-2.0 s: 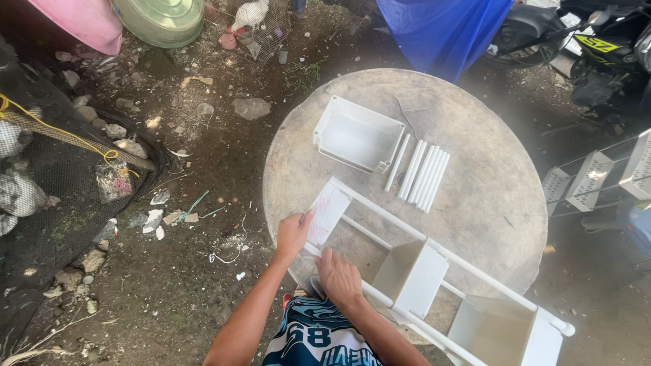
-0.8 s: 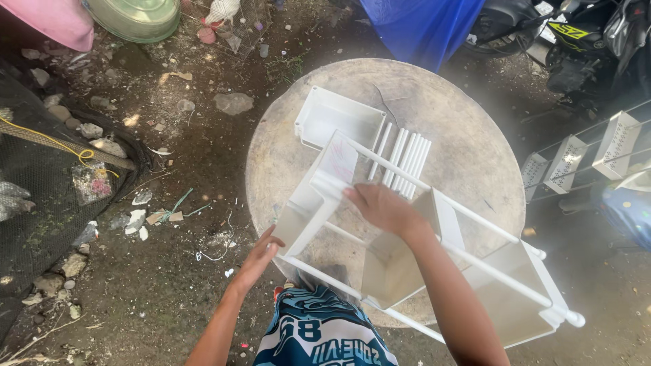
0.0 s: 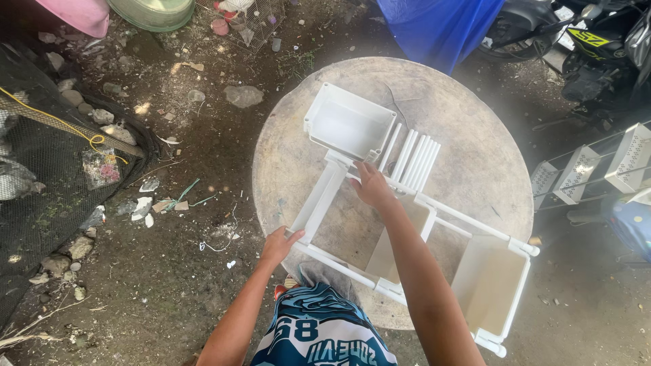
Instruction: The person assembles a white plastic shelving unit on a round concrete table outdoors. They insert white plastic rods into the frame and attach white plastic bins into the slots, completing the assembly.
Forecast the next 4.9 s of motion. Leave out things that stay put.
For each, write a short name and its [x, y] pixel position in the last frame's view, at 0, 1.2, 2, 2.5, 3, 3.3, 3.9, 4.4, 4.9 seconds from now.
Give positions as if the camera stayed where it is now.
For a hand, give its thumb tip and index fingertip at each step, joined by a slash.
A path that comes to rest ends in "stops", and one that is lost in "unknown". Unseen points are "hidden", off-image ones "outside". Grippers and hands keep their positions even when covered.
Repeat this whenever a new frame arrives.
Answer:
white plastic shelving frame: [405, 249] [409, 232] [409, 220] [404, 222] [402, 223] [414, 223] [412, 219] [406, 239] [411, 232]
white plastic bin with pink marks: [319, 201] [325, 198] [328, 188] [323, 190] [320, 191] [321, 184] [323, 169] [312, 191] [314, 185]
left hand: [304, 233]/[288, 234] [305, 205]/[305, 219] [313, 204]/[306, 215] [323, 193]/[313, 187] [328, 188]/[326, 171] [325, 185]/[325, 172] [314, 207]/[317, 194] [308, 229]/[306, 223] [271, 193]/[282, 198]
right hand: [352, 179]/[356, 162] [315, 241]/[328, 250] [320, 235]/[327, 231] [432, 219]/[435, 229] [407, 234]/[413, 225] [412, 239]/[426, 228] [390, 256]/[411, 245] [380, 276]/[397, 269] [437, 237]/[384, 216]

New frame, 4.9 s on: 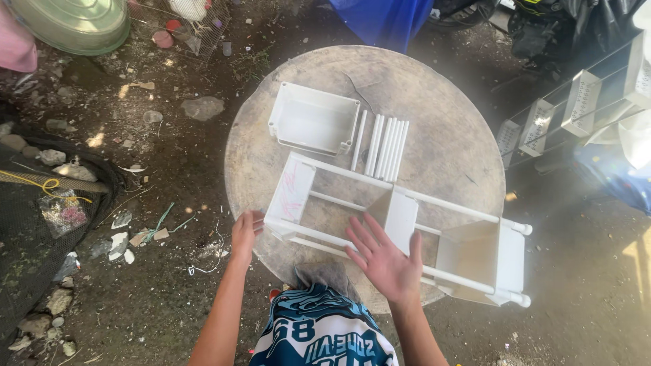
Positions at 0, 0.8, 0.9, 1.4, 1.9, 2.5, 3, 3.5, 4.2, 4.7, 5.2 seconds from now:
white plastic shelving frame: [395, 226] [392, 232] [392, 233] [393, 234] [395, 233] [394, 232] [393, 233] [393, 241] [392, 238] [390, 243] [387, 254]
white plastic bin with pink marks: [291, 195] [296, 194] [296, 195] [298, 196] [297, 192] [292, 195] [293, 202] [289, 213] [290, 211] [288, 215] [283, 217]
left hand: [247, 211]/[260, 213] [285, 183]/[281, 198] [284, 185]/[281, 199] [287, 185]/[283, 198] [282, 176]/[278, 190] [279, 186]/[273, 194] [279, 191]/[276, 189] [281, 176]/[275, 185] [291, 165]/[284, 183] stops
right hand: [420, 232]/[365, 219] [291, 236]/[302, 233] [290, 236]/[303, 235] [293, 234]/[307, 237] [291, 235]/[308, 235] [295, 239]/[304, 234] [345, 261]/[358, 264] [332, 207]/[337, 191] [310, 183]/[326, 188] [306, 189]/[323, 190] [306, 189]/[323, 197]

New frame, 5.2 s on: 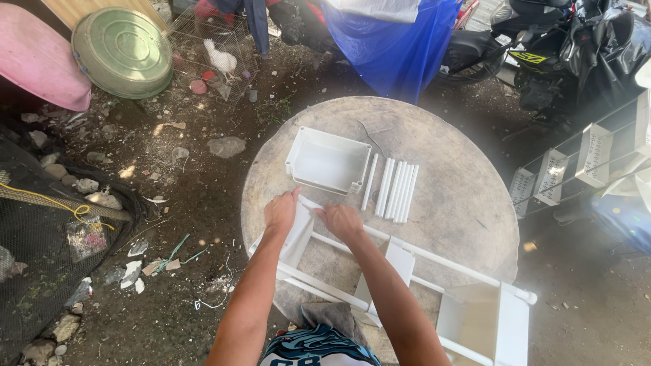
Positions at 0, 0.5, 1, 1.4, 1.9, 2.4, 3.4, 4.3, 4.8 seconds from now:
white plastic shelving frame: [392, 277] [387, 281] [391, 279] [403, 268] [400, 273] [404, 274] [391, 268] [402, 280] [400, 292]
white plastic bin with pink marks: [291, 236] [290, 233] [293, 246] [297, 246] [294, 239] [294, 245] [285, 241] [290, 253] [291, 246]
left hand: [298, 187]/[291, 203] [297, 186]/[290, 200] [296, 192]/[291, 209] [299, 196]/[294, 210] [295, 191]/[293, 207] [305, 204]/[312, 210] [289, 199]/[297, 206] [292, 204]/[289, 218] [292, 201]/[288, 214]

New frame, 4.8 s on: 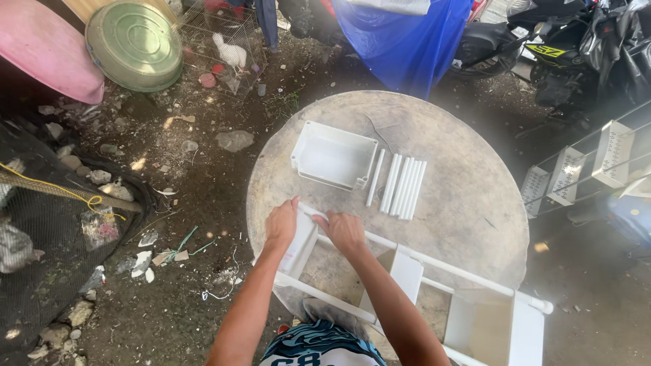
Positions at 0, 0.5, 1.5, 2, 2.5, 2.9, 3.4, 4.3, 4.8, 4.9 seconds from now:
white plastic shelving frame: [399, 287] [413, 289] [382, 263] [370, 253] stops
white plastic bin with pink marks: [295, 242] [257, 233] [248, 180] [379, 203] [445, 274] [433, 281] [373, 131] [327, 150] stops
left hand: [296, 198]/[293, 211] [262, 191]/[257, 204] [292, 199]/[285, 189] [364, 275]/[373, 277] [379, 237]/[371, 245] [391, 258]/[379, 265] [339, 164]/[346, 164] [321, 171]/[316, 174] stops
right hand: [315, 217]/[331, 222] [342, 211]/[356, 222] [333, 195]/[331, 187] [404, 246]/[422, 224] [482, 334]/[495, 299] [502, 329]/[492, 285] [461, 240]/[447, 231] [435, 276]/[437, 274] [436, 283]/[437, 280] [437, 283]/[437, 280]

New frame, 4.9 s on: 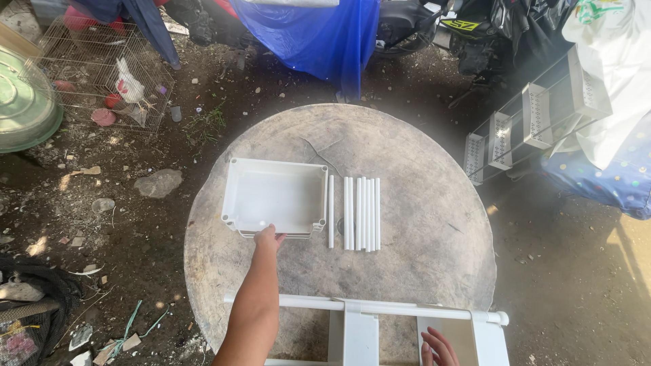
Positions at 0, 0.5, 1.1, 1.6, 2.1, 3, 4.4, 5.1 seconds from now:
white plastic shelving frame: [356, 336] [356, 336] [356, 336] [356, 336] [362, 351] [365, 309] [356, 318] [355, 325]
left hand: [273, 222]/[271, 226] [274, 225]/[274, 230] [268, 213]/[259, 223] [295, 242]/[308, 242] outside outside outside/[338, 364] outside
right hand: [426, 338]/[424, 331] [425, 340]/[422, 334] [422, 339]/[418, 331] [418, 330]/[414, 322] [475, 342]/[437, 315] [447, 363]/[448, 359] outside outside

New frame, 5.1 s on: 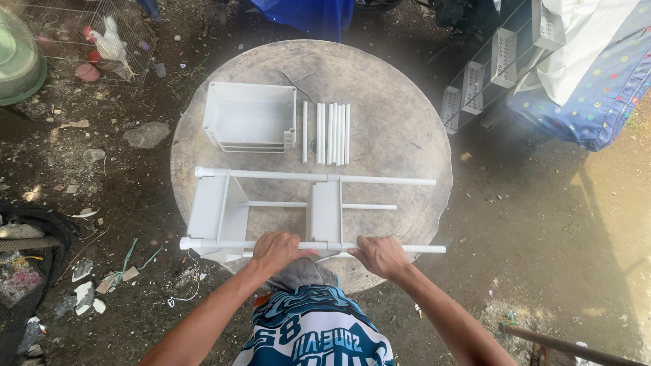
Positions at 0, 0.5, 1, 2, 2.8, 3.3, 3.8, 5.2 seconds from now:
white plastic shelving frame: [323, 216] [323, 215] [319, 197] [316, 209] stops
left hand: [314, 256]/[287, 253] [315, 257]/[289, 254] [310, 236]/[283, 231] [280, 229]/[265, 238] [276, 231]/[265, 241] stops
right hand: [350, 250]/[367, 251] [348, 244]/[370, 259] [366, 233]/[375, 227] [365, 233]/[375, 242] [382, 249]/[396, 248] [381, 242]/[400, 256] [374, 247]/[383, 236] [373, 248]/[385, 250]

